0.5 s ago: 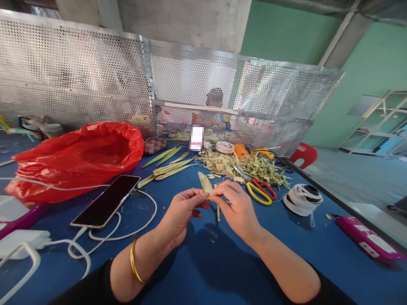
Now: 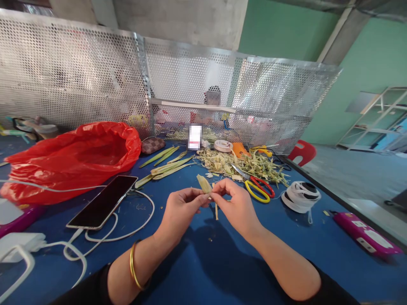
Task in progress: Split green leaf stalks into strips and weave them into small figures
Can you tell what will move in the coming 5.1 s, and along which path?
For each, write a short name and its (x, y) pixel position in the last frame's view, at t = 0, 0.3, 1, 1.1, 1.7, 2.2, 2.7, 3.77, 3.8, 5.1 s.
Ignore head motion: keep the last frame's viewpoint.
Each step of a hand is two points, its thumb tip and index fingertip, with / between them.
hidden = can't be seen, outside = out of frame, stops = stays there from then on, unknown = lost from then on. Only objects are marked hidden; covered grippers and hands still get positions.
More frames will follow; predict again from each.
right hand: (213, 195)/(215, 195) (212, 193)/(215, 191) (212, 194)/(216, 192) (211, 194)/(215, 193) (212, 194)/(211, 199) (213, 195)/(216, 193) (211, 195)/(207, 197) (213, 195)/(213, 197) (213, 195)/(213, 197) (211, 195)/(205, 196)

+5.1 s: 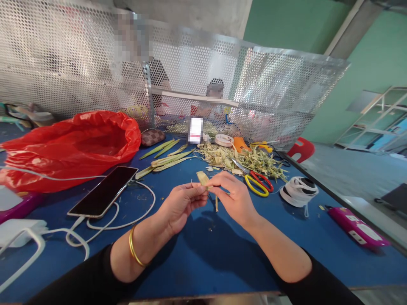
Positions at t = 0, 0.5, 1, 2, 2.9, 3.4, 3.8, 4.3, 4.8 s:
wide pale green leaf strip: (203, 179) (208, 178) (210, 180) (205, 181) (209, 183) (205, 183) (210, 185) stops
right hand: (213, 187)/(207, 188) (213, 185)/(214, 188) (213, 184)/(216, 185) (210, 188)/(211, 189) (213, 185)/(217, 182) (212, 186)/(210, 188) (213, 186)/(214, 188) (212, 186)/(212, 188) (213, 186)/(212, 191)

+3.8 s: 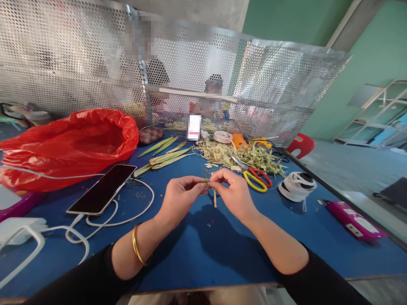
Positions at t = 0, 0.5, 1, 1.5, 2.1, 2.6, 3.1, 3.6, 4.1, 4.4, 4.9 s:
left hand: (208, 184)/(210, 184) (206, 182)/(207, 188) (207, 183)/(209, 185) (210, 189)/(212, 186) (206, 184)/(210, 185) (209, 183)/(206, 185) (208, 184)/(207, 189) (208, 188)/(208, 195) (211, 182)/(210, 180) (213, 178)/(215, 179) (237, 175)/(238, 181)
right hand: (210, 182)/(212, 184) (210, 182)/(209, 184) (210, 182)/(210, 188) (211, 182)/(212, 186) (210, 178)/(207, 183) (212, 181)/(211, 186) (209, 185)/(212, 185) (207, 189)/(209, 194) (213, 181)/(209, 185) (214, 182)/(207, 186) (298, 169)/(319, 174)

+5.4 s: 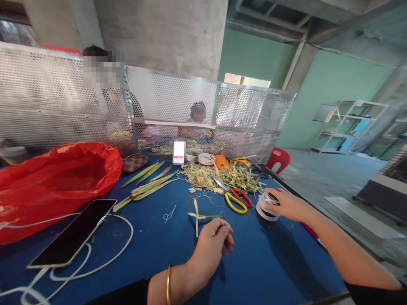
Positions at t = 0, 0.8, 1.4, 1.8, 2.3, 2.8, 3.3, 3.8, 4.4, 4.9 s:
wide pale green leaf strip: hidden (228, 238) (233, 243) (224, 231) (220, 227) (222, 233) (219, 226) (219, 228) (210, 223) (195, 218)
spool of white string: (268, 205) (267, 212) (267, 212) (262, 214) (266, 204) stops
scissors with red and yellow handles: (234, 197) (234, 197) (234, 197) (234, 197) (234, 197) (231, 193) (274, 235) (278, 255) (245, 226) (247, 234)
length of white string: hidden hidden (242, 240) (235, 255) (231, 251) (231, 250) (229, 249) (230, 250) (215, 230) (197, 235)
left hand: (226, 227)/(230, 232) (232, 230)/(232, 236) (238, 237)/(240, 245) (227, 225)/(228, 232) (222, 223)/(224, 227) (226, 226)/(226, 231) (221, 222)/(223, 226) (222, 223)/(224, 227) (216, 217)/(214, 225) (202, 212)/(200, 218)
right hand: (267, 203)/(263, 191) (259, 218)/(256, 222) (240, 273)/(233, 278) (257, 208)/(275, 205) (265, 189)/(267, 182) (236, 198)/(233, 186) (272, 224)/(257, 222) (263, 232)/(260, 247) (244, 223)/(243, 219) (206, 220)/(207, 226)

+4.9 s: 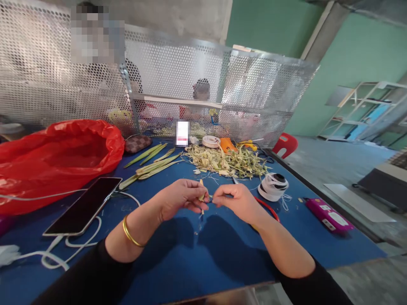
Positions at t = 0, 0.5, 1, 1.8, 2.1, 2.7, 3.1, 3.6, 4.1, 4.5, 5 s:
wide pale green leaf strip: (203, 197) (205, 188) (211, 186) (213, 187) (212, 187) (214, 186) (206, 196) (217, 181) (232, 177) (216, 187) (220, 183)
cross-shaped woven leaf piece: (202, 183) (202, 183) (202, 183) (202, 183) (202, 183) (202, 183) (203, 195) (209, 180) (204, 181) (207, 182) (211, 186)
length of white string: (205, 213) (217, 244) (217, 244) (219, 243) (218, 244) (218, 245) (218, 245) (213, 245) stops
left hand: (210, 191)/(208, 197) (206, 181)/(209, 184) (211, 185)/(213, 185) (214, 189)/(212, 188) (211, 188)/(212, 187) (203, 178)/(207, 180) (197, 182)/(197, 180) (209, 180)/(211, 180) (206, 178)/(207, 180) (207, 179)/(209, 184) (211, 186)/(213, 189)
right hand: (214, 199)/(214, 205) (219, 186)/(216, 185) (213, 188)/(215, 191) (215, 189)/(217, 192) (213, 189)/(210, 188) (217, 189)/(217, 191) (208, 201)/(208, 204) (225, 183)/(225, 184) (234, 180)/(234, 181) (220, 189)/(220, 192) (227, 184)/(221, 185)

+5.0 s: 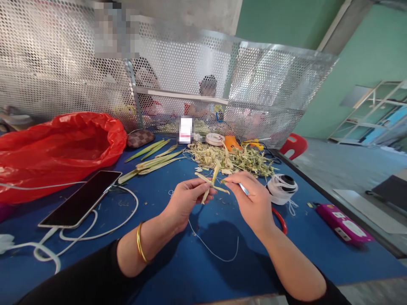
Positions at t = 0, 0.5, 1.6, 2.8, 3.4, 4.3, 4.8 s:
wide pale green leaf strip: (223, 181) (215, 191) (219, 194) stops
cross-shaped woven leaf piece: (212, 184) (213, 190) (218, 195) (220, 193) (219, 193) (219, 194) (219, 197)
left hand: (213, 185)/(214, 188) (217, 190)/(220, 191) (219, 196)/(221, 197) (219, 195)/(221, 199) (223, 194)/(225, 192) (222, 194)/(218, 192) (221, 193)/(219, 192)
right hand: (230, 183)/(224, 183) (221, 191)/(215, 194) (221, 193)/(221, 197) (221, 193)/(223, 191) (226, 187)/(226, 191) (223, 189)/(221, 188) (225, 192)/(222, 195)

